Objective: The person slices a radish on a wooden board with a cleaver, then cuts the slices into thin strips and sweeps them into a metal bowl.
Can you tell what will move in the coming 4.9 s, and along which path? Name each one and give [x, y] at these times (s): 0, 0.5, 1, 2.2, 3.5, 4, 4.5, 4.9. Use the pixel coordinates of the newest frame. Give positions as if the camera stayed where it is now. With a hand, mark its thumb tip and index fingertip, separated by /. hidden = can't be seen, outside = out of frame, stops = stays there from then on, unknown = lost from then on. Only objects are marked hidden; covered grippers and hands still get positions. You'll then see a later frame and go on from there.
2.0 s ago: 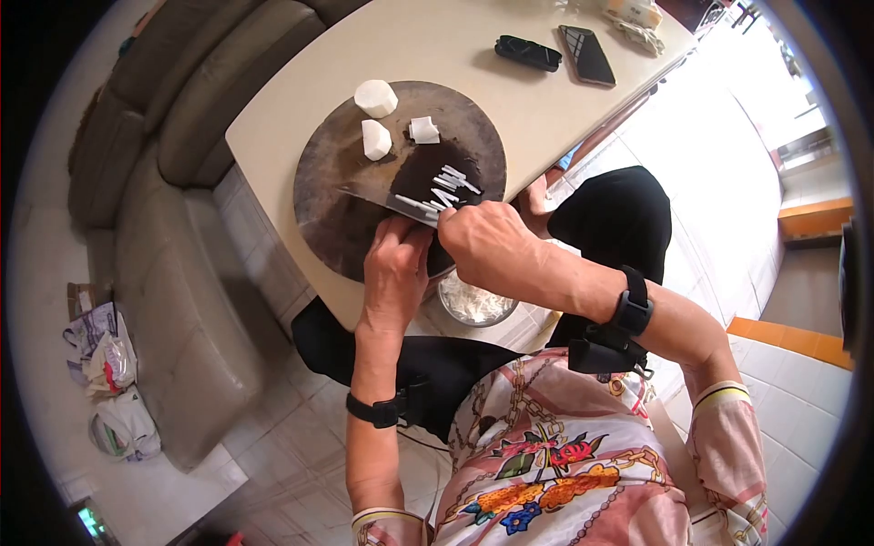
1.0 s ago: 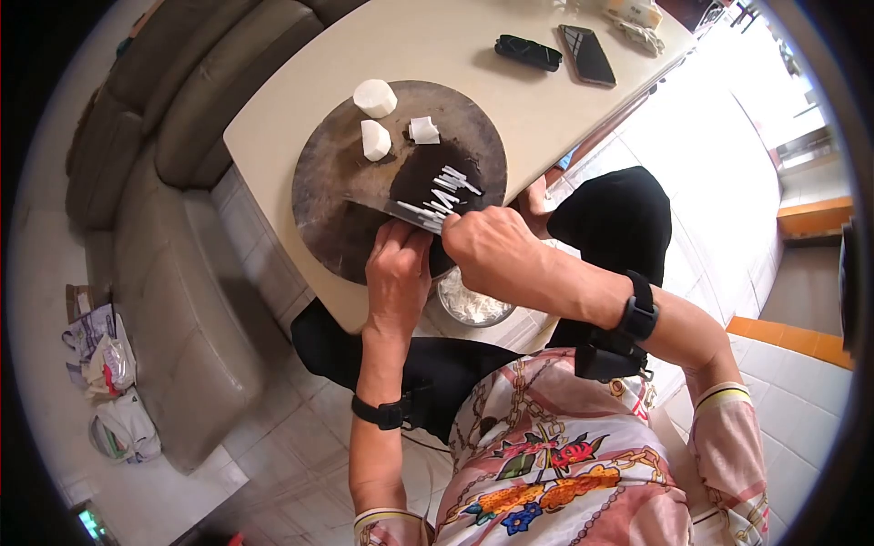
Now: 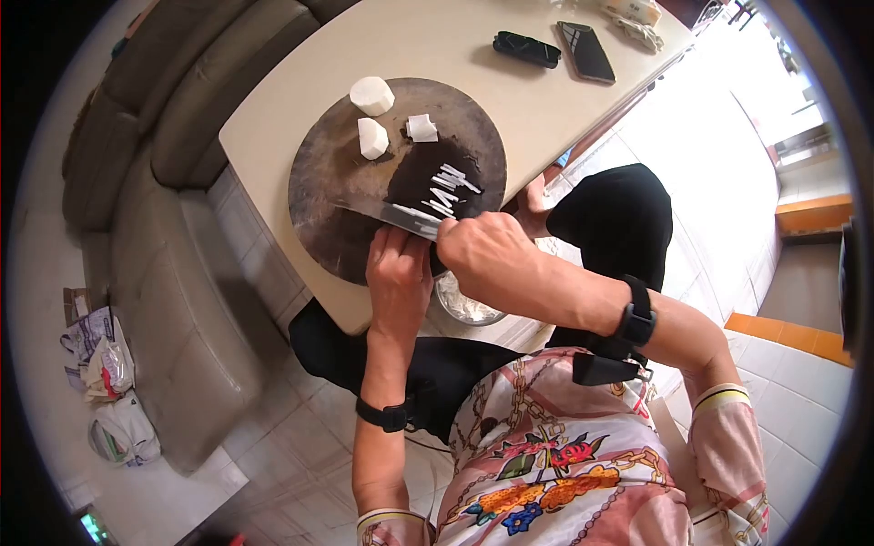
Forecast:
steel cleaver: [392, 214] [398, 218] [406, 216] [408, 213] [427, 200] [427, 209] [408, 191] [411, 205]
right hand: [469, 258]/[467, 248] [474, 260]/[474, 250] [483, 256]/[486, 250] [480, 255]/[484, 249] [485, 246]/[494, 246] [489, 255]/[498, 256] [467, 246]/[473, 242] [478, 254]/[488, 254]

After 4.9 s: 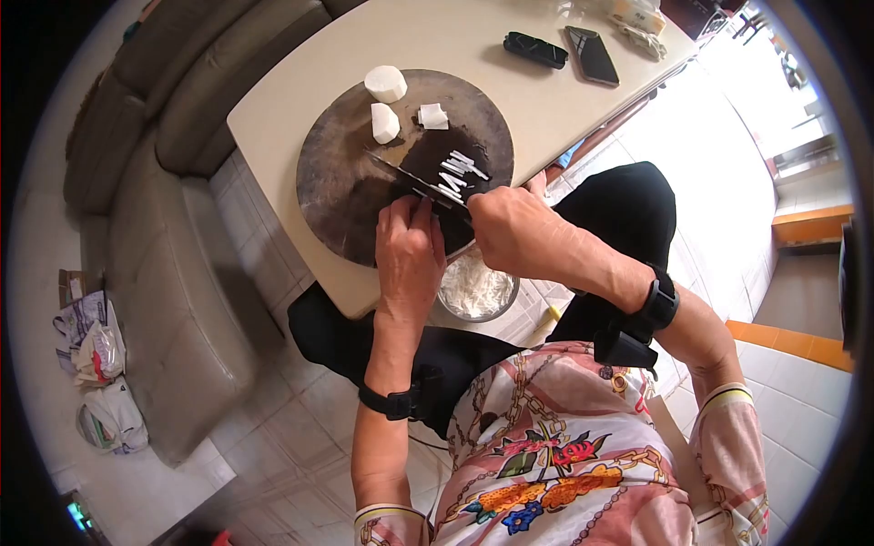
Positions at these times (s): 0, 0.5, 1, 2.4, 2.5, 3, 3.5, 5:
steel cleaver: [422, 184] [429, 175] [421, 214] [414, 220] [417, 222] [415, 223] [419, 170] [449, 130]
left hand: [431, 222]/[429, 199] [429, 229]/[426, 210] [429, 234]/[430, 223] [430, 242]/[429, 229] [429, 242]/[428, 228] [426, 243]/[426, 230] [425, 223]/[424, 211] [410, 210]/[405, 193]
right hand: [486, 234]/[495, 235] [488, 224]/[496, 223] [495, 259]/[492, 247] [489, 266]/[488, 257] [491, 269]/[490, 260] [492, 268]/[492, 257] [484, 220]/[489, 215] [499, 181]/[506, 192]

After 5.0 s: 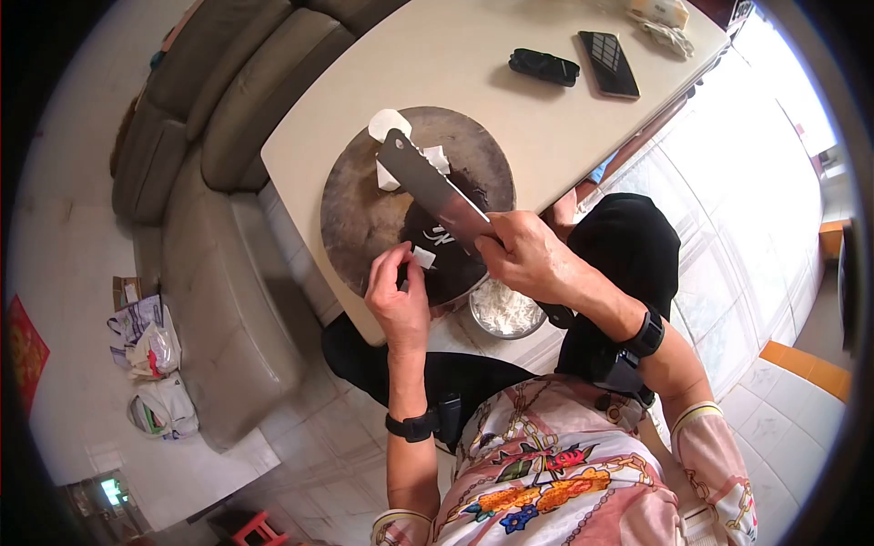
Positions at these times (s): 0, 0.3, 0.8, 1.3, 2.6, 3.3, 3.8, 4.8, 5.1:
steel cleaver: [434, 190] [437, 194] [426, 249] [395, 248] [405, 254] [398, 250] [402, 251] [414, 248] [405, 236]
left hand: [411, 261]/[404, 246] [415, 272]/[413, 259] [431, 270]/[432, 256] [436, 273]/[432, 257] [437, 281]/[429, 264] stops
right hand: [484, 240]/[496, 248] [485, 246]/[500, 249] [500, 281]/[499, 274] [465, 281]/[461, 271] [471, 287]/[471, 284] [459, 280]/[460, 274] [461, 280]/[462, 274] [471, 275]/[484, 271] [462, 269]/[472, 264]

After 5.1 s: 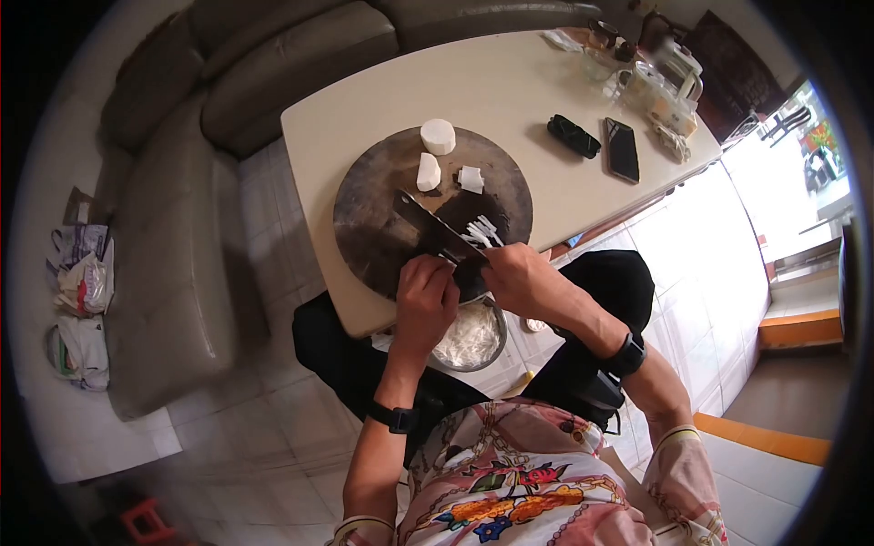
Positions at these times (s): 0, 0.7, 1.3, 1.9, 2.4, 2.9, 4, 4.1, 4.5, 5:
steel cleaver: [441, 231] [427, 232] [441, 208] [444, 243] [454, 238] [450, 248] [439, 246] [436, 253] [413, 251] [432, 265]
thin white radish slices: [448, 259] [434, 274] [421, 287] [445, 266] [443, 273] [447, 271] [443, 267] [442, 265] hidden hidden
left hand: [447, 280]/[452, 267] [445, 277]/[451, 265] [421, 292]/[418, 270] [444, 285]/[444, 271] [444, 279]/[441, 252] [448, 283]/[443, 266] [444, 285]/[446, 273] stops
right hand: [488, 274]/[494, 273] [479, 271]/[484, 271] [487, 255]/[491, 258] [496, 284]/[504, 282] [500, 282]/[509, 281] [499, 291]/[510, 291] [495, 290]/[498, 285] [495, 294]/[499, 290] [471, 288]/[471, 280] [497, 303]/[499, 300]

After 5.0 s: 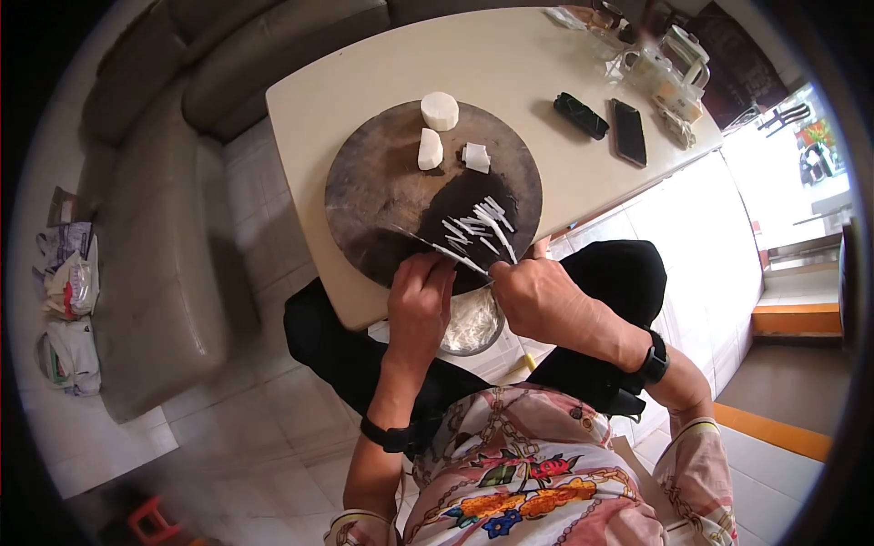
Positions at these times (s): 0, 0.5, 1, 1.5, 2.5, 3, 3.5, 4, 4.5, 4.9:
steel cleaver: [438, 253] [415, 248] [432, 257] [433, 260] [427, 264] [428, 265] [424, 268] [425, 267] [424, 271] [427, 275]
left hand: [448, 274]/[449, 262] [447, 278]/[448, 263] [446, 277]/[449, 265] [444, 279]/[448, 268] [440, 285]/[446, 267] [442, 289]/[447, 272] [445, 289]/[448, 272] [445, 291]/[446, 277] stops
right hand: [509, 293]/[512, 290] [485, 293]/[485, 280] [503, 301]/[499, 288] [501, 307]/[501, 297] [493, 314]/[492, 303] [495, 315]/[493, 302] [492, 316]/[491, 304] [493, 318]/[492, 304] [492, 320]/[491, 307] [499, 323]/[496, 308]

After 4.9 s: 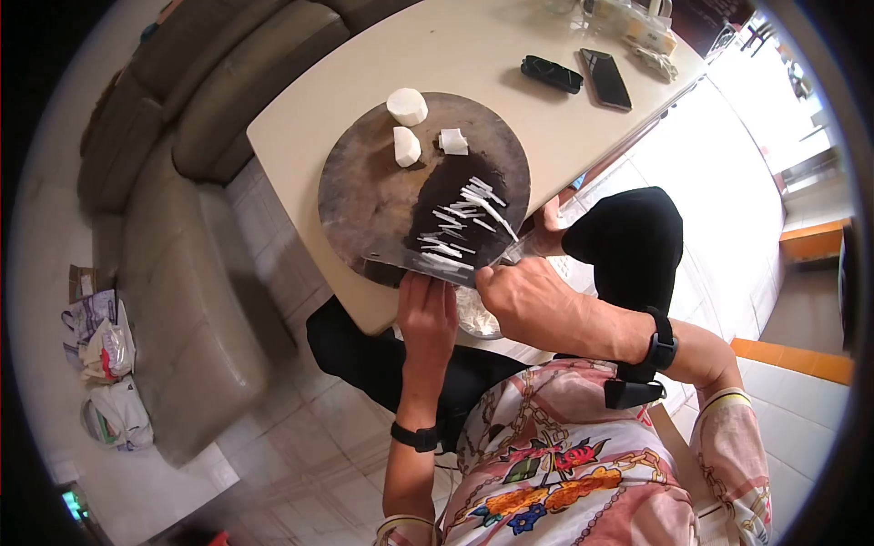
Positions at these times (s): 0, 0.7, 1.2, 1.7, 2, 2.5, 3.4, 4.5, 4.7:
steel cleaver: [423, 268] [424, 262] [424, 253] [420, 243] [400, 254] [431, 217] [551, 194] [484, 262] [562, 299]
left hand: [447, 282]/[444, 269] [445, 280]/[442, 267] [446, 278]/[445, 266] [445, 278]/[444, 266] [444, 278]/[443, 264] [388, 240]/[407, 216] [421, 263]/[423, 244] [462, 248]/[436, 222] [542, 284]/[528, 246]
right hand: [504, 300]/[498, 286] [505, 289]/[501, 279] [505, 276]/[506, 270] [500, 268]/[501, 263] [484, 267]/[481, 261] [484, 262]/[503, 284] [590, 233]/[598, 259] [518, 315]/[533, 338] [583, 351]/[595, 375]

